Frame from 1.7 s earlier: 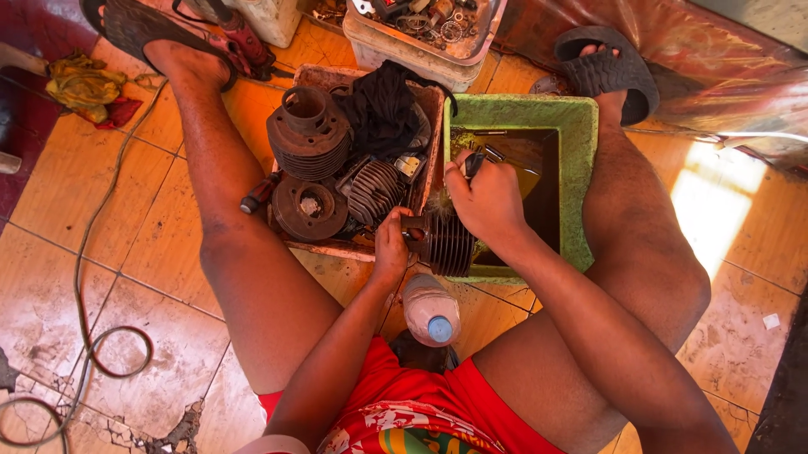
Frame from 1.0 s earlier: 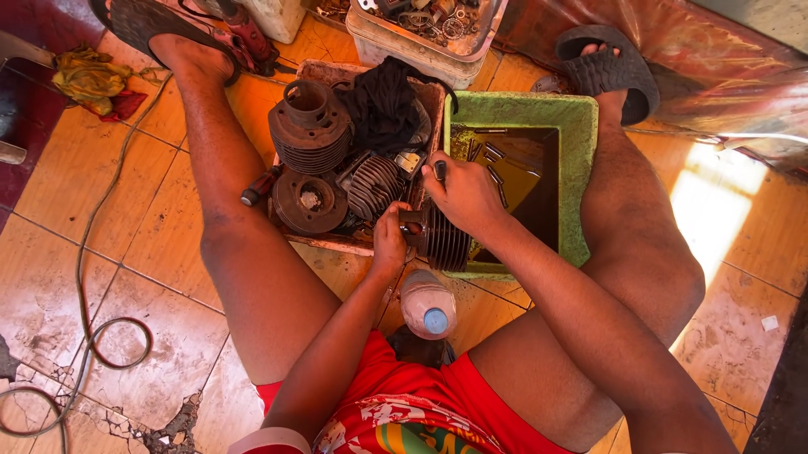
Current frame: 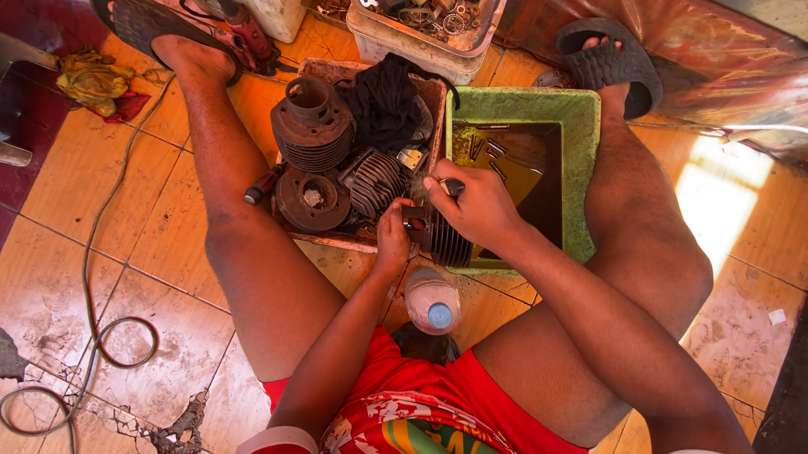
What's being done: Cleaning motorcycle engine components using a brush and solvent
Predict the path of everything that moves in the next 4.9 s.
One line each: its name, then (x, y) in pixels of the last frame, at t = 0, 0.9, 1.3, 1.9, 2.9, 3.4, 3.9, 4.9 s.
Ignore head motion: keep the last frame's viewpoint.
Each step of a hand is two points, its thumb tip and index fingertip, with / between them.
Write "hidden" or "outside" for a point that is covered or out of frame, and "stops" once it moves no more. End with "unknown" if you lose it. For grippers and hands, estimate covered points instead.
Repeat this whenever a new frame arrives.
wooden paintbrush with black tip: (442, 193) (441, 189) (443, 187) (431, 196) (413, 223) (427, 210) (416, 174) (399, 173)
left hand: (396, 205)/(419, 212) (397, 204)/(419, 212) (394, 205)/(415, 211) (397, 203)/(421, 211) (402, 205)/(419, 206) (400, 202)/(418, 206) (398, 202)/(416, 203) (389, 208)/(402, 207)
right hand: (427, 177)/(440, 191) (431, 183)/(445, 194) (432, 183)/(439, 194) (419, 182)/(436, 196) (402, 217)/(413, 230) (416, 198)/(426, 213) (410, 156)/(424, 170) (390, 169)/(400, 172)

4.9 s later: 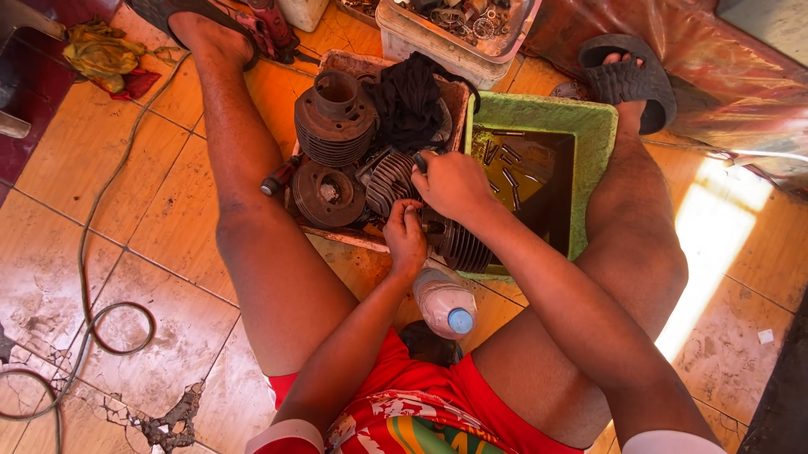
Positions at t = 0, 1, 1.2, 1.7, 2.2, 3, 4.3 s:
wooden paintbrush with black tip: (422, 174) (442, 171) (445, 171) (440, 167) (446, 163) (433, 165) (427, 210)
right hand: (414, 169)/(422, 173) (439, 167)/(445, 179) (440, 163)/(444, 177) (430, 170)/(434, 184) (432, 165)/(449, 187) (425, 168)/(434, 189) (415, 203)/(429, 215)

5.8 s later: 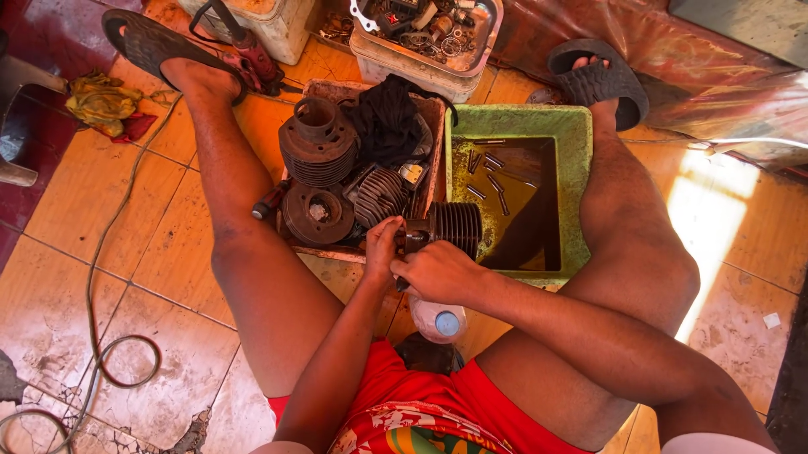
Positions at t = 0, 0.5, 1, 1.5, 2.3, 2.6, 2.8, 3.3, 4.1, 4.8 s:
dark finned engine cylinder: (448, 230) (445, 248) (448, 247) (450, 244) stops
wooden paintbrush with black tip: (407, 267) (431, 220) (438, 202) (460, 200) (469, 222) (467, 219) (486, 198) (507, 203) (549, 198) (516, 233)
right hand: (404, 284)/(404, 272) (421, 215)/(423, 227) (431, 197)/(441, 213) (451, 194)/(460, 209) (456, 214)/(465, 232) (455, 216)/(462, 233) (479, 188)/(485, 206) (495, 191)/(501, 211) (558, 187)/(541, 185) (524, 212)/(504, 227)

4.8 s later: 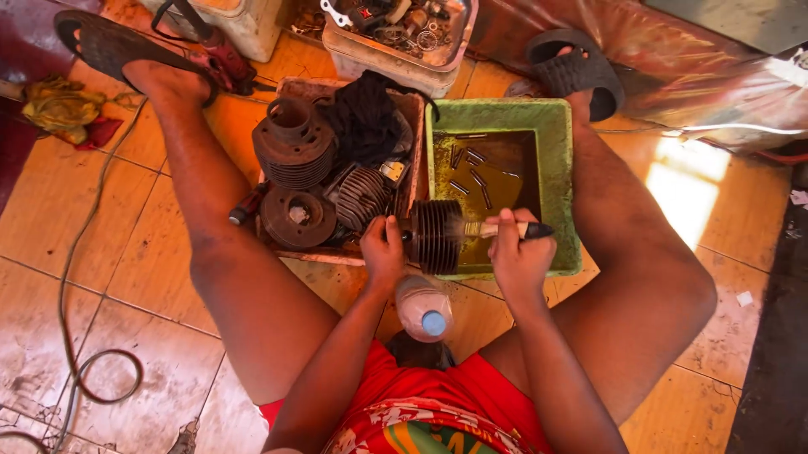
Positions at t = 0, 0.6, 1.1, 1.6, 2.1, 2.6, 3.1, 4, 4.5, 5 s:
dark finned engine cylinder: (434, 236) (435, 235) (438, 237) (440, 234) (453, 237) (459, 234) (452, 228) (453, 230) stops
wooden paintbrush with black tip: (500, 230) (478, 201) (479, 199) (475, 209) (491, 210) (502, 209) (496, 211) hidden hidden hidden
left hand: (387, 217)/(391, 240) (388, 214)/(394, 236) (389, 216)/(396, 236) (414, 216)/(399, 230) (418, 201)/(407, 245) (443, 199)/(418, 219) (424, 193)/(412, 216) (461, 214)/(417, 200) (457, 217)/(417, 203) (458, 217)/(419, 211)
right hand: (507, 208)/(488, 224) (479, 182)/(467, 199) (483, 187)/(475, 190) (469, 204)/(462, 206) (491, 213)/(485, 214) (489, 202)/(492, 211) (463, 204)/(486, 210) (476, 195)/(484, 211) (470, 193)/(455, 210) (479, 186)/(490, 204)

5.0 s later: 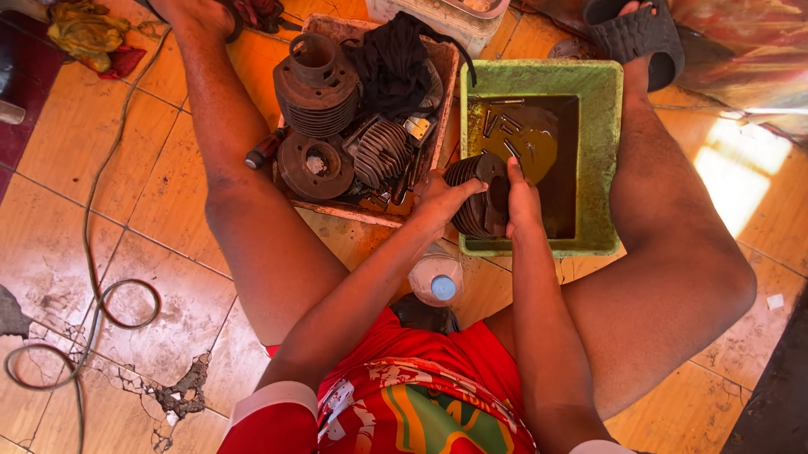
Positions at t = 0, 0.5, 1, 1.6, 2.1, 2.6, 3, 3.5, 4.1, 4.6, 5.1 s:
dark finned engine cylinder: (480, 195) (475, 190) (461, 193) (454, 197) (456, 197) (454, 196) (456, 196) (453, 197) stops
wooden paintbrush with black tip: hidden hidden (515, 179) (509, 178) (519, 173) (513, 166) (509, 162) (474, 155) (448, 200) (446, 196) (472, 190)
left hand: (482, 181)/(441, 173) (473, 153)/(439, 161) (436, 170)/(431, 176) (423, 174)/(423, 178) (424, 173)/(422, 170) (427, 174)/(423, 165) (424, 173)/(426, 164) (410, 173)/(428, 162) (400, 177)/(430, 160) (404, 173)/(429, 154) (439, 181)/(434, 155)
right hand: (508, 150)/(517, 173) (498, 157)/(504, 179) (492, 162)/(505, 176) (485, 165)/(498, 175) (505, 153)/(498, 128) (492, 162)/(509, 175) (487, 156)/(498, 167) (462, 143)/(471, 153) (434, 193)/(437, 206) (436, 198)/(447, 209) (459, 189)/(464, 206)

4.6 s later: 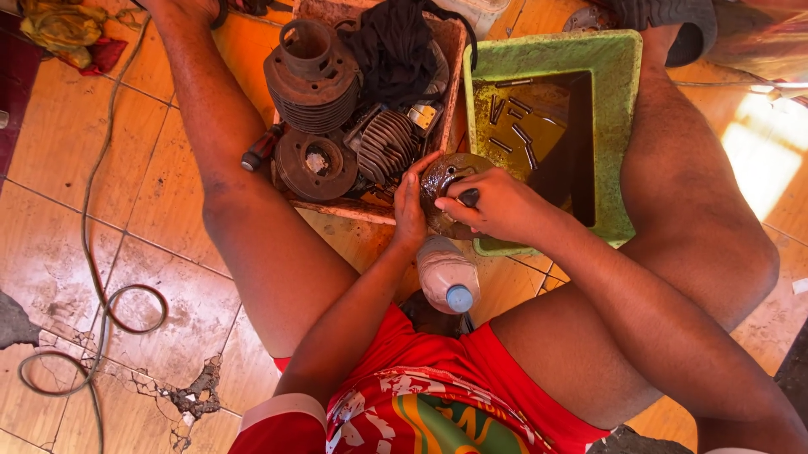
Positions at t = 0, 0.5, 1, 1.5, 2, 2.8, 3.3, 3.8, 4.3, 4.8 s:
wooden paintbrush with black tip: (458, 202) (487, 194) (590, 216) (530, 250) (521, 252) (544, 250) (586, 241) (572, 245) stops
clear plastic bottle with blue cap: (447, 275) (447, 275) (447, 275) (447, 275) (451, 280) (434, 265) (364, 280) (343, 331) (334, 319) (347, 346)
left hand: (410, 174)/(437, 152) (449, 181)/(442, 152) (446, 178)/(438, 156) (435, 183)/(418, 161) (444, 316)/(449, 258) (447, 304)/(434, 242) (372, 253)/(380, 251) (375, 295)/(369, 299) (365, 287)/(358, 290) (382, 322)/(376, 320)
right hand: (448, 204)/(459, 215) (473, 194)/(478, 211) (615, 217)/(591, 201) (545, 240)/(529, 236) (532, 237)/(514, 243) (565, 242)/(545, 236) (639, 252)/(592, 229) (625, 253)/(578, 230) (621, 251)/(573, 229) (597, 250)/(571, 233)

